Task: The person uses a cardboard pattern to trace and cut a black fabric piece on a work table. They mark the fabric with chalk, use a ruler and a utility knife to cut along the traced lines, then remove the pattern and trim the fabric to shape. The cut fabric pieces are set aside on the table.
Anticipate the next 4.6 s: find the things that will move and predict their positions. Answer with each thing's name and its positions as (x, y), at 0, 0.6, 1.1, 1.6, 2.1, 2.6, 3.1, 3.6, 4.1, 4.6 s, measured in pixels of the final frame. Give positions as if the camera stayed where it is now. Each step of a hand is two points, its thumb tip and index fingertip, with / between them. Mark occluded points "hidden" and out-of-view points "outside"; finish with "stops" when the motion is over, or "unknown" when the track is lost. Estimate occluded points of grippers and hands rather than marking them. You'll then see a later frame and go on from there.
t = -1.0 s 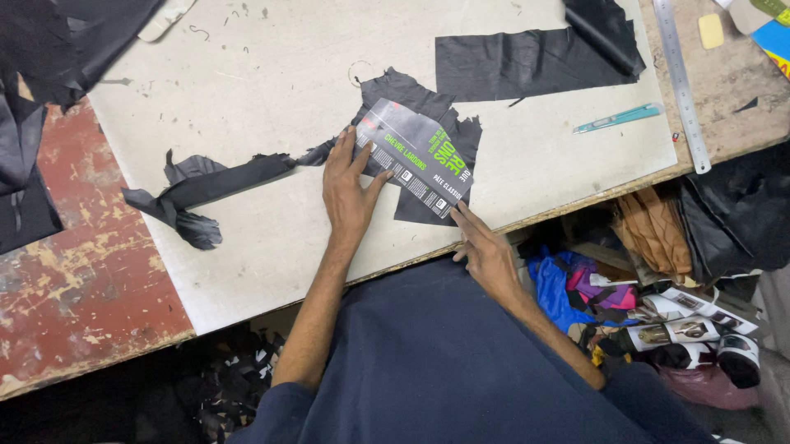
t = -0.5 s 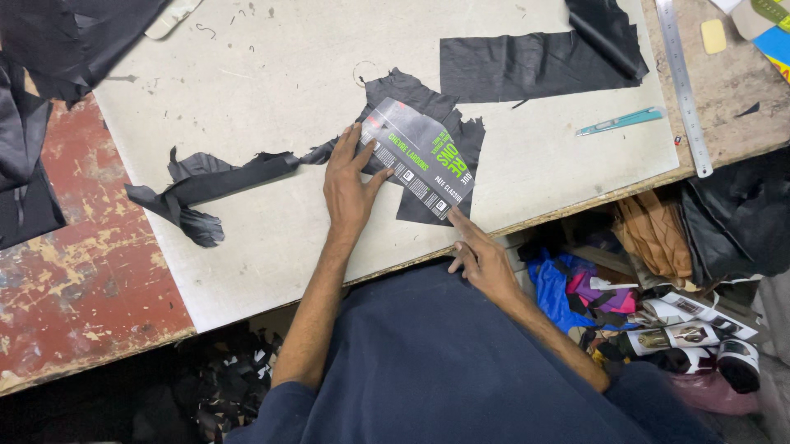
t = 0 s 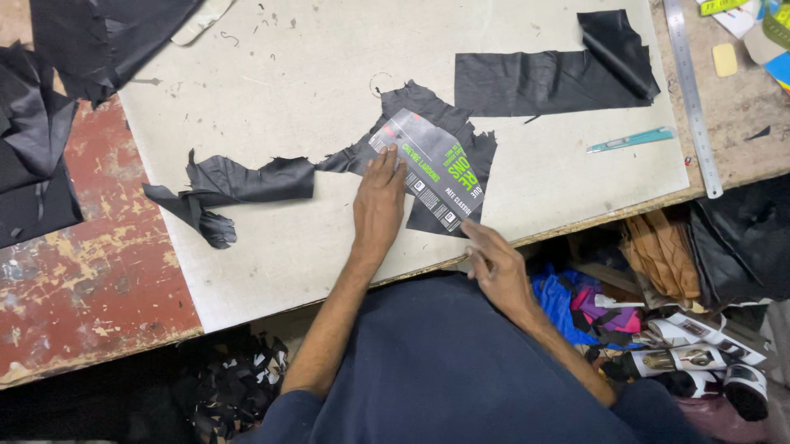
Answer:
left hand: (404, 179)/(403, 159) (420, 198)/(405, 164) (420, 197)/(399, 151) (390, 182)/(389, 153) (430, 192)/(421, 158) (406, 161)/(411, 131) (413, 171)/(415, 131) (403, 159)/(415, 133) (413, 174)/(415, 142) (403, 173)/(410, 136)
right hand: (470, 252)/(463, 222) (461, 234)/(471, 206) (457, 217)/(480, 180) (473, 223)/(455, 216) (467, 223)/(478, 198) (458, 220)/(466, 194) (466, 213)/(468, 190) (463, 213)/(465, 192) (456, 212)/(456, 189) (445, 218)/(442, 198)

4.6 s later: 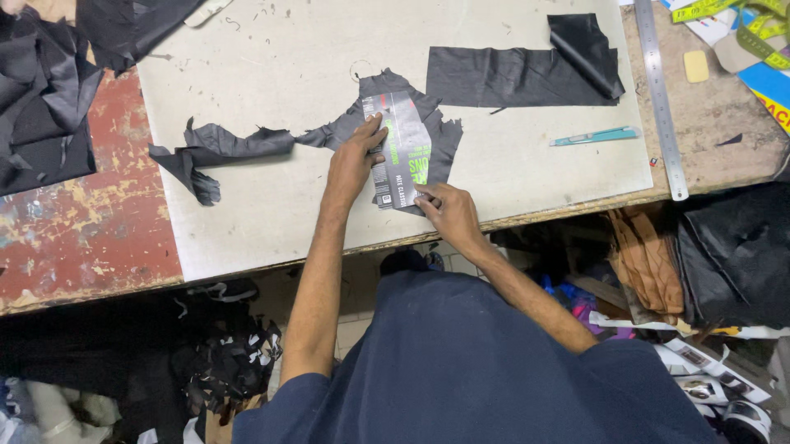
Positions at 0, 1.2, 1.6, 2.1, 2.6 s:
left hand: (381, 157)/(388, 123) (397, 161)/(394, 121) (387, 141)/(390, 119) (384, 133)/(387, 110) (407, 187)/(391, 120)
right hand: (416, 202)/(415, 183) (435, 188)/(428, 176) (433, 187)/(428, 175) (435, 185)/(430, 173) (473, 179)/(467, 167)

